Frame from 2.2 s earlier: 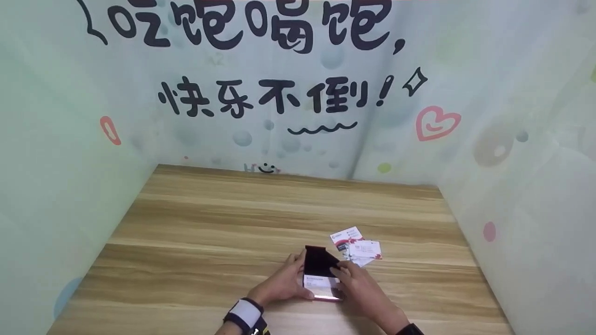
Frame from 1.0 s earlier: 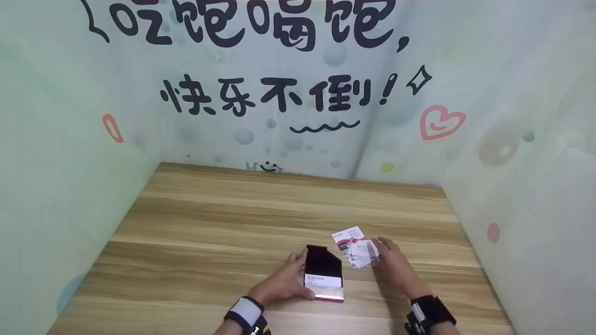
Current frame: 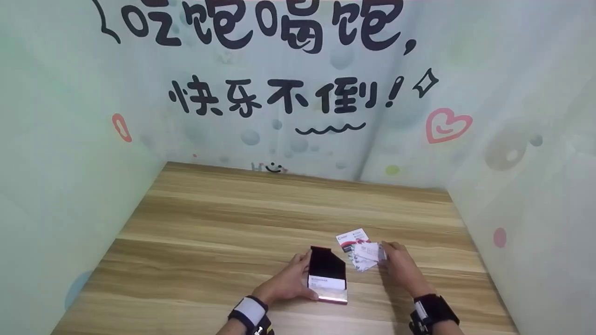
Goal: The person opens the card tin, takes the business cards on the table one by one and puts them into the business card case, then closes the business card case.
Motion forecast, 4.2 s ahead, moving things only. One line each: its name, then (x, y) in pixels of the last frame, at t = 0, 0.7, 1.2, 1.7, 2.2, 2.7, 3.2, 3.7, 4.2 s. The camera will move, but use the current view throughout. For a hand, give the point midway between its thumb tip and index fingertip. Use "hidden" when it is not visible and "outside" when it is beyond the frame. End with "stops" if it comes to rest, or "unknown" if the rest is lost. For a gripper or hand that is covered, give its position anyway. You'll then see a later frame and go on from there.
white business card with red corner motif: (370, 251) (367, 251) (357, 249) (336, 258) (323, 265) (323, 268) stops
right hand: (379, 247) (379, 243) (370, 243) (348, 251) (335, 259) (333, 264) stops

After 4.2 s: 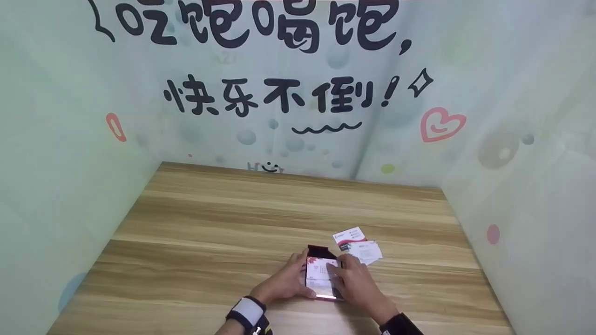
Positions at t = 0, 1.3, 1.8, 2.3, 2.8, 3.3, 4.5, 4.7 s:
right hand: (329, 264) (328, 278) (330, 281) (335, 271) (357, 255) (374, 246) stops

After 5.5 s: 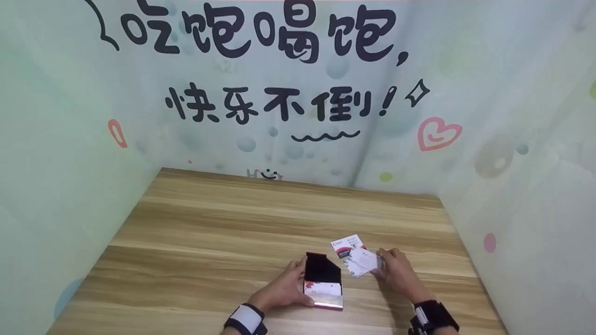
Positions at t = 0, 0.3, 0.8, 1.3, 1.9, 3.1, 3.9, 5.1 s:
white business card with dark floral pattern: (365, 259) (364, 259) (356, 259) (345, 257) (328, 262) (320, 276) stops
right hand: (373, 254) (372, 258) (364, 257) (356, 253) (339, 259) (329, 269) (327, 276) (323, 273)

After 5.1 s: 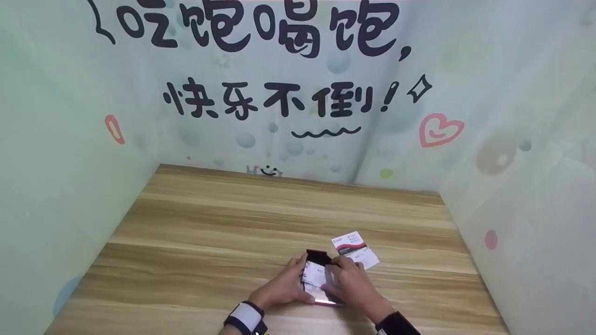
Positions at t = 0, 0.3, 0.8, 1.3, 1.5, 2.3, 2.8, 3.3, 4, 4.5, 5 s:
white business card with dark floral pattern: (318, 275) (319, 274) (320, 279) (320, 281) (319, 282) (318, 288) (318, 287) stops
white business card with dark floral pattern: (364, 259) (364, 259) (364, 259) (364, 259) (364, 259) (364, 259) (364, 259) (364, 259) (361, 260) (364, 267) (368, 270)
right hand: (324, 270) (326, 269) (323, 275) (322, 278) (321, 278) (321, 286) (322, 279) (345, 267) (366, 256) (367, 259) (370, 266)

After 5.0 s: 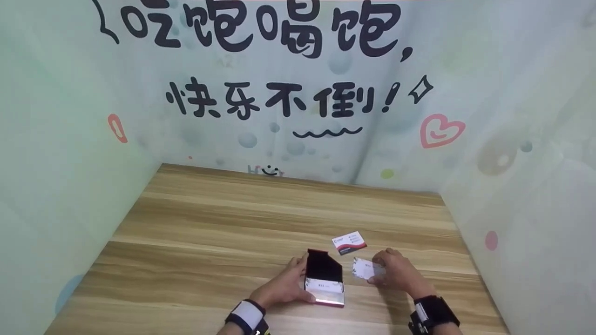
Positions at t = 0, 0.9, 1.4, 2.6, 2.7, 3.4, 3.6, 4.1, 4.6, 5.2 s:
white business card with dark floral pattern: (369, 270) (363, 270) (358, 267) (322, 272) (321, 273) (320, 275) (320, 275) (319, 278) stops
right hand: (370, 265) (366, 268) (362, 263) (328, 266) (327, 266) (326, 268) (324, 268) (322, 275) stops

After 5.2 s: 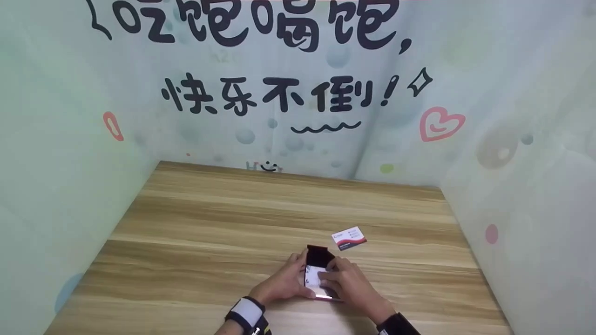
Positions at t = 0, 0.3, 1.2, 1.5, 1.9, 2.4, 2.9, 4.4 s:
right hand: (319, 273) (319, 277) (340, 250) (351, 238) (358, 230) (356, 234) (359, 242) (358, 242)

